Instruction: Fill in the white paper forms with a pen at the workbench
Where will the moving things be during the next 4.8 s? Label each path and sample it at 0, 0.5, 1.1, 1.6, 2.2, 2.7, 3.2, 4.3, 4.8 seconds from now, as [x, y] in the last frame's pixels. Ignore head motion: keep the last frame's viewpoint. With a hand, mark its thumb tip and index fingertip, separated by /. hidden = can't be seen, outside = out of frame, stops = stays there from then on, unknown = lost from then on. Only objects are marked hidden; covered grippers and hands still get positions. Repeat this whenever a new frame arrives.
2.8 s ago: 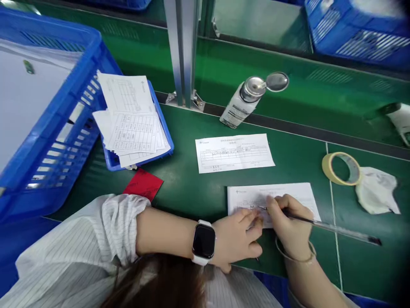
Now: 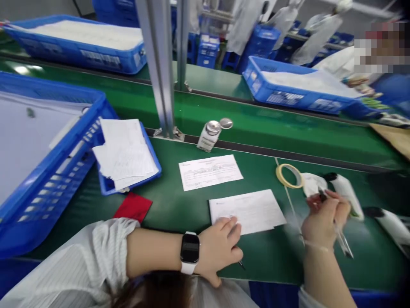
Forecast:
clear pen with black grip: [336, 226] [276, 224] [276, 223] [276, 224] [275, 223] [274, 223] [271, 222] [272, 222] [276, 219]
right hand: [329, 198]/[322, 192] [241, 206]/[248, 216] [240, 208]/[249, 219] [240, 208]/[249, 219] [239, 209]/[249, 219] [238, 208]/[250, 221] [238, 208]/[248, 220] [239, 207]/[249, 220] [241, 205]/[253, 219]

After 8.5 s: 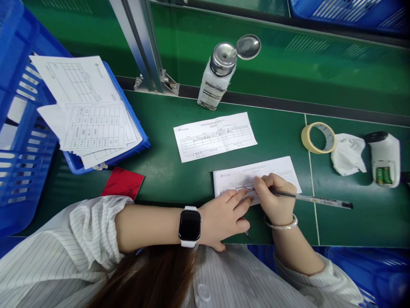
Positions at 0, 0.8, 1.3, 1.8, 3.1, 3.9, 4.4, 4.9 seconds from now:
left hand: [226, 247]/[242, 220] [226, 247]/[242, 219] [225, 246]/[240, 220] [225, 247]/[241, 220] [236, 233]/[239, 221] [235, 234]/[239, 220] [232, 237]/[239, 221] [229, 238]/[239, 221]

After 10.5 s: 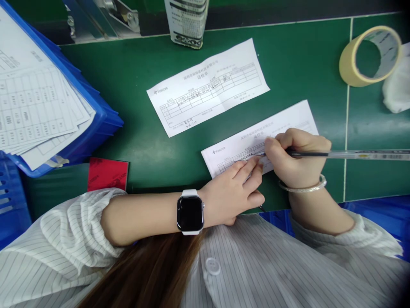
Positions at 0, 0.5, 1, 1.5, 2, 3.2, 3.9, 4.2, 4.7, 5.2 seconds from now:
clear pen with black grip: [338, 155] [337, 155] [344, 155] [342, 155] [354, 146] [342, 151] [342, 149] [341, 149] [352, 151] [349, 149]
left hand: [236, 213]/[252, 192] [236, 214]/[253, 192] [235, 215]/[253, 192] [236, 214]/[251, 192] [236, 216]/[251, 191] [248, 216]/[262, 188] stops
right hand: [266, 140]/[282, 157] [266, 141]/[285, 158] [264, 142]/[283, 159] [266, 141]/[285, 158] [271, 136]/[294, 156] [271, 138]/[290, 155] [271, 139]/[290, 155] [272, 138]/[290, 154] [276, 138]/[294, 154] [275, 137]/[294, 154]

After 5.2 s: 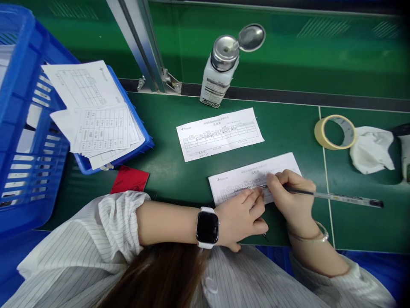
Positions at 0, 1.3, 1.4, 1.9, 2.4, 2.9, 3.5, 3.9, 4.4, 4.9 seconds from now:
clear pen with black grip: [319, 195] [317, 194] [322, 195] [317, 194] [323, 194] [321, 194] [318, 193] [319, 194] [333, 191] [320, 195]
pad of white paper forms: [256, 181] [254, 182] [253, 182] [254, 182] [254, 181] [255, 182] [254, 181] [253, 182] [253, 182] [246, 185]
right hand: [267, 176]/[281, 192] [267, 176]/[282, 192] [269, 176]/[284, 192] [268, 176]/[281, 192] [270, 175]/[286, 192] [271, 175]/[285, 191] [269, 175]/[283, 191] [271, 175]/[284, 191] [279, 172]/[296, 191] [268, 176]/[284, 193]

